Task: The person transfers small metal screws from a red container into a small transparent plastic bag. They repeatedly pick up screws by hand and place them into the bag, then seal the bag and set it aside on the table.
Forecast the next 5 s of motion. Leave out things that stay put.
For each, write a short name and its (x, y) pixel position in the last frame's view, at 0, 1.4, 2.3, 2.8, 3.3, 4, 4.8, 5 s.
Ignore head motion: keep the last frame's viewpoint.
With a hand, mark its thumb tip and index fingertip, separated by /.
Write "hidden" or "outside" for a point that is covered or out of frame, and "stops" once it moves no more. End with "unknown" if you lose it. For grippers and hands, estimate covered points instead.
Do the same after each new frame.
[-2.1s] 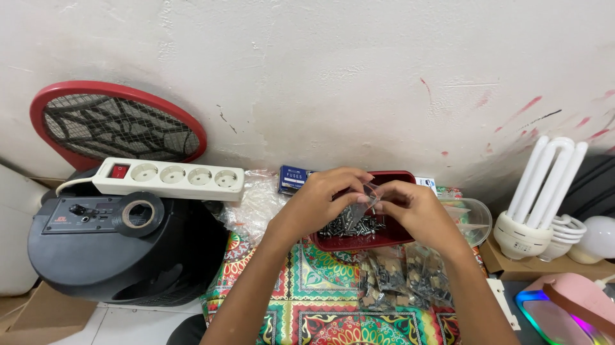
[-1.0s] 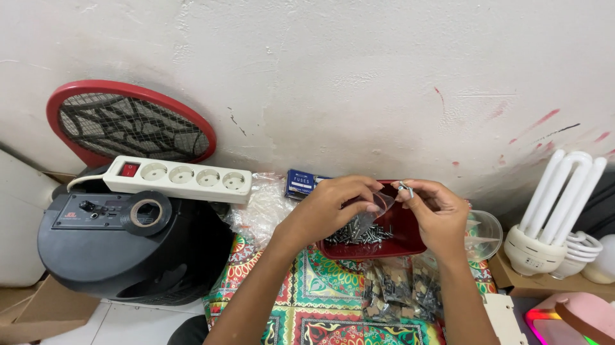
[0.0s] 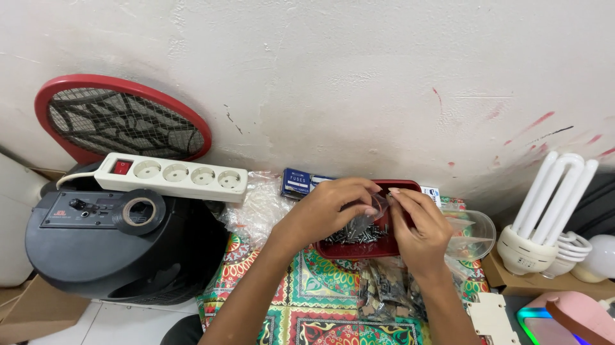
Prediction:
left hand: (377, 208)/(374, 207) (376, 214)/(373, 212) (375, 206)/(374, 205) (376, 207)/(372, 204) (380, 221)/(380, 185) (372, 209)/(381, 187) stops
right hand: (393, 196)/(391, 191) (391, 201)/(390, 200) (395, 214)/(393, 199) (370, 217)/(383, 198) (390, 210)/(389, 203) (386, 205)/(384, 202) (394, 204)/(403, 199) (392, 204)/(400, 197)

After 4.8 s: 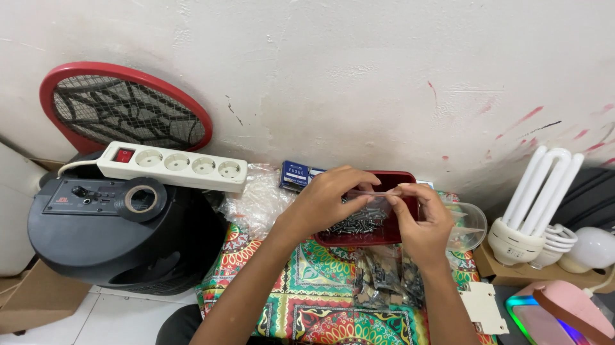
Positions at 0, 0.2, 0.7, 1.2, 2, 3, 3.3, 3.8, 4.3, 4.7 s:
left hand: (370, 197)/(379, 180) (370, 196)/(380, 178) (374, 197)/(382, 172) (368, 192)/(379, 174) (375, 197)/(388, 171) (381, 202)/(387, 192) (375, 195)/(378, 194) (378, 197)/(377, 193) (377, 201)/(377, 200) (374, 198)/(375, 199)
right hand: (391, 194)/(400, 189) (388, 195)/(397, 187) (399, 193)/(422, 179) (384, 201)/(404, 180) (390, 195)/(413, 176) (389, 200)/(418, 182) (385, 200)/(407, 181) (400, 193)/(397, 198) (388, 198)/(387, 201) (387, 196)/(384, 199)

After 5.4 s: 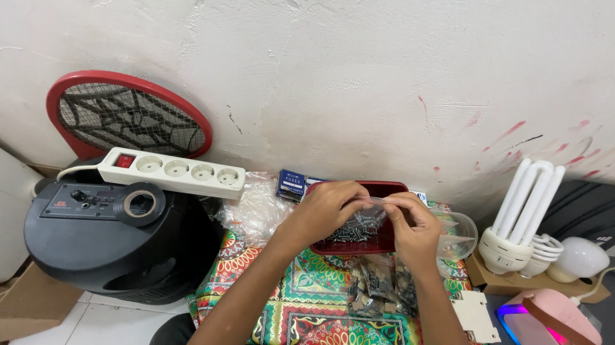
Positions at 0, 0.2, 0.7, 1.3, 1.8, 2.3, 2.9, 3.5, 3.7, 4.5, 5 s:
small clear zip bag: (370, 216) (371, 215) (374, 217) (369, 222) (373, 221) (370, 222) (370, 221) (373, 220) (374, 222) (443, 254) (477, 267)
left hand: (367, 203)/(368, 203) (370, 204)/(369, 203) (372, 205)/(371, 207) (373, 210)/(375, 207) (373, 209)/(374, 206) (375, 211)/(376, 208) (371, 206)/(372, 206) (370, 206)/(368, 207) (374, 209)/(372, 209) (435, 259)/(434, 251) (461, 260)/(456, 255)
right hand: (385, 201)/(382, 201) (388, 201)/(385, 201) (390, 202)/(385, 205) (380, 207)/(377, 210) (390, 205)/(384, 206) (386, 205)/(384, 210) (382, 205)/(380, 209) (380, 210)/(383, 211) (382, 209)/(383, 212) (459, 240)/(460, 240) (496, 261)/(494, 257)

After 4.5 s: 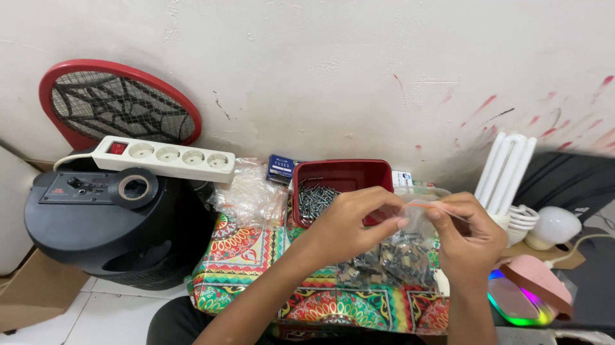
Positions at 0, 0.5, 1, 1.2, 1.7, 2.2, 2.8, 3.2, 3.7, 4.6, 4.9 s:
small clear zip bag: (417, 219) (454, 235) (437, 215) (430, 216) (434, 215) (439, 220) hidden hidden hidden hidden hidden
left hand: (406, 222)/(407, 216) (439, 229)/(434, 225) (423, 205)/(422, 201) (420, 203)/(422, 198) (439, 197)/(435, 193) (430, 202)/(429, 204) (420, 222)/(438, 205) (363, 210)/(357, 201) (249, 212)/(253, 196) (257, 217)/(260, 198) (257, 211)/(260, 205)
right hand: (433, 208)/(435, 207) (471, 228)/(469, 224) (448, 205)/(453, 208) (436, 208)/(443, 210) (439, 208)/(439, 214) (441, 221)/(446, 217) (470, 222)/(474, 212) (405, 217)/(406, 203) (274, 219)/(273, 204) (270, 231)/(274, 195) (264, 231)/(271, 193)

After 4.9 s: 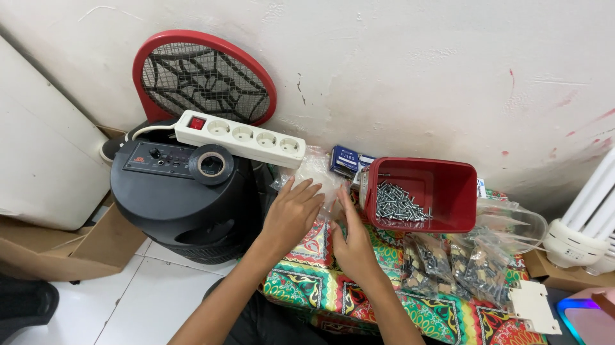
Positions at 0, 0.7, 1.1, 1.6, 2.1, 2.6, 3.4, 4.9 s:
small clear zip bag: (330, 198) (366, 217) (409, 226) (440, 230) (452, 265) (437, 262) (422, 262) (435, 185)
left hand: (323, 203)/(326, 197) (359, 220)/(366, 213) (415, 236)/(417, 222) (453, 249)/(453, 218) (477, 303)/(478, 253) (465, 315)/(482, 234) (443, 307)/(457, 240) (444, 210)/(453, 165)
right hand: (333, 225)/(343, 186) (385, 237)/(381, 214) (425, 234)/(419, 226) (466, 244)/(461, 242) (483, 279)/(481, 283) (478, 280)/(474, 285) (462, 281)/(461, 284) (429, 209)/(416, 193)

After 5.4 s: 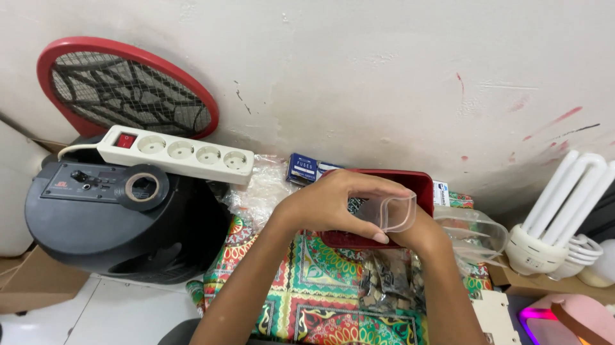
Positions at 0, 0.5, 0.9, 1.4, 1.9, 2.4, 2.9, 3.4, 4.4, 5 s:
small clear zip bag: (389, 212) (380, 212) (386, 212) (376, 205) (374, 202) (375, 204) (375, 201) (378, 210) (378, 200) (380, 200)
small metal screw: hidden (416, 182) (413, 198) hidden hidden hidden hidden hidden hidden hidden
small metal screw: hidden hidden hidden hidden hidden hidden (428, 189) (402, 200) hidden hidden
left hand: (385, 242)/(409, 191) (383, 243)/(394, 191) (394, 239)/(397, 194) (383, 228)/(386, 186) (377, 222)/(383, 184) (380, 224)/(385, 186) (385, 226)/(384, 181) (386, 235)/(387, 189) (387, 221)/(386, 176) (389, 220)/(386, 175)
right hand: (370, 215)/(364, 203) (419, 183)/(423, 176) (412, 196)/(419, 198) (415, 182)/(413, 173) (373, 221)/(362, 207) (373, 225)/(362, 206) (433, 188)/(438, 191) (404, 199)/(418, 200) (369, 232)/(363, 206) (380, 220)/(365, 211)

